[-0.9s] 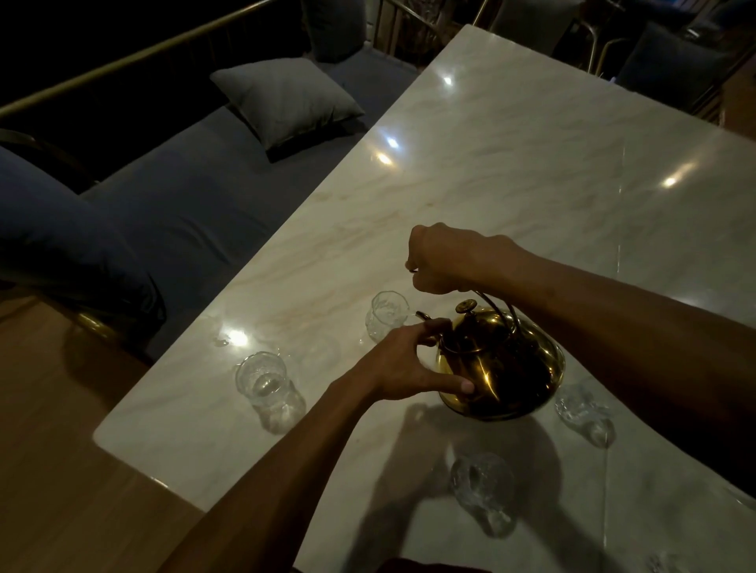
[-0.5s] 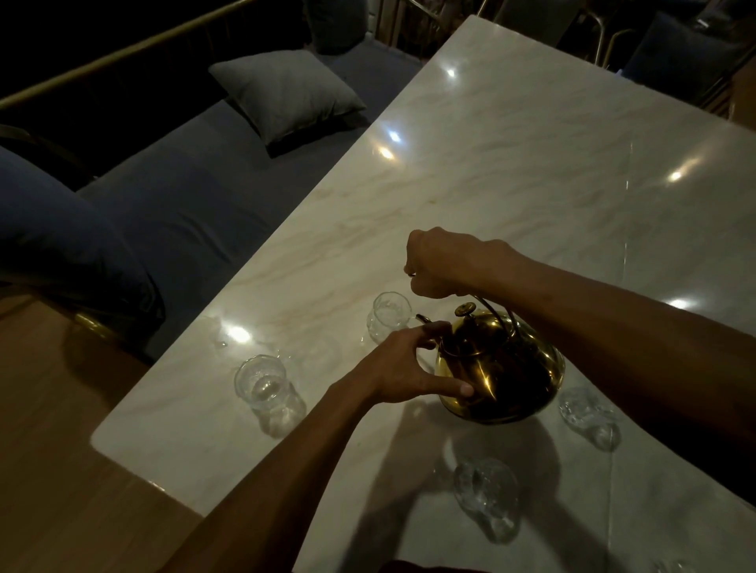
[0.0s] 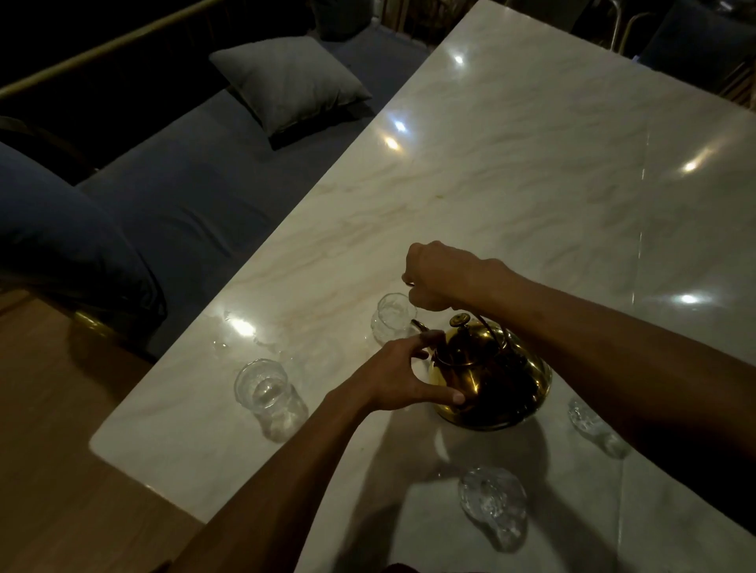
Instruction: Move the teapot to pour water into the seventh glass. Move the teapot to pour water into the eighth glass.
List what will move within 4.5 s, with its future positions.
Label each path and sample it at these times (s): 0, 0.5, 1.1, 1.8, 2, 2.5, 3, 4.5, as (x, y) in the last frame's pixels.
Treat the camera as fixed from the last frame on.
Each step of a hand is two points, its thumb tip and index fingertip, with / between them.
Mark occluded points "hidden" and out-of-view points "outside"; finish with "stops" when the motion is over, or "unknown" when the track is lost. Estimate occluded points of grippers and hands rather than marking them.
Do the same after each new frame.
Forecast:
gold metal teapot: (488, 375) (467, 383) (465, 418) (382, 483) (375, 467) (368, 444) (370, 436) (375, 423)
left hand: (460, 392)/(442, 328) (449, 406)/(431, 336) (446, 442)/(428, 351) (364, 517)/(330, 426) (355, 500)/(318, 416) (344, 477)/(308, 403) (342, 483)/(307, 401) (349, 473)/(302, 392)
right hand: (413, 287)/(416, 269) (431, 304)/(422, 289) (430, 334)/(413, 291) (272, 434)/(249, 393) (258, 416)/(236, 378) (242, 386)/(234, 351) (236, 371)/(231, 343) (220, 366)/(221, 337)

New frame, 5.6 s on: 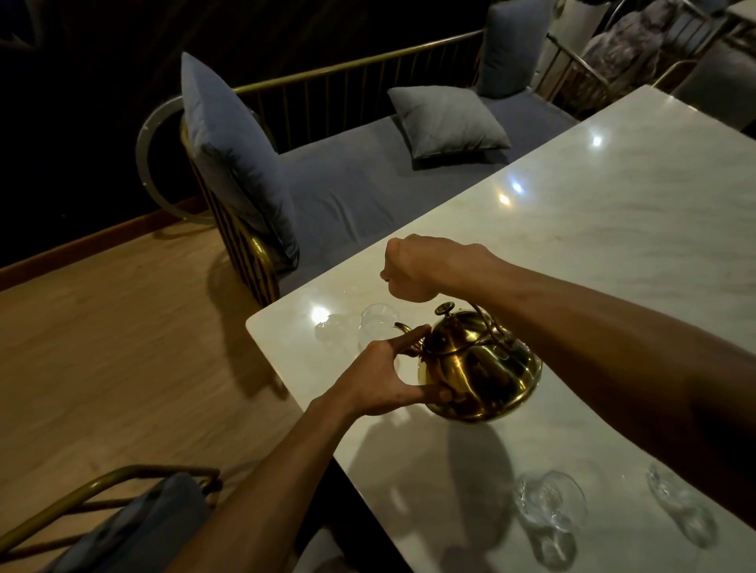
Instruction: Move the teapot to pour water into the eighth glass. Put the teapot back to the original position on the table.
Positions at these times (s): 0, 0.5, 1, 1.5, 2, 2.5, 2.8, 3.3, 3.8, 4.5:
gold metal teapot: (478, 365) (464, 378) (451, 385) (523, 419) outside outside hidden hidden outside outside
left hand: (447, 386)/(424, 320) (439, 402)/(421, 334) (433, 409)/(421, 338) (527, 443)/(517, 351) outside outside unknown
right hand: (395, 278)/(389, 268) (402, 291)/(392, 274) (409, 300)/(397, 277) (534, 327)/(537, 281) outside unknown

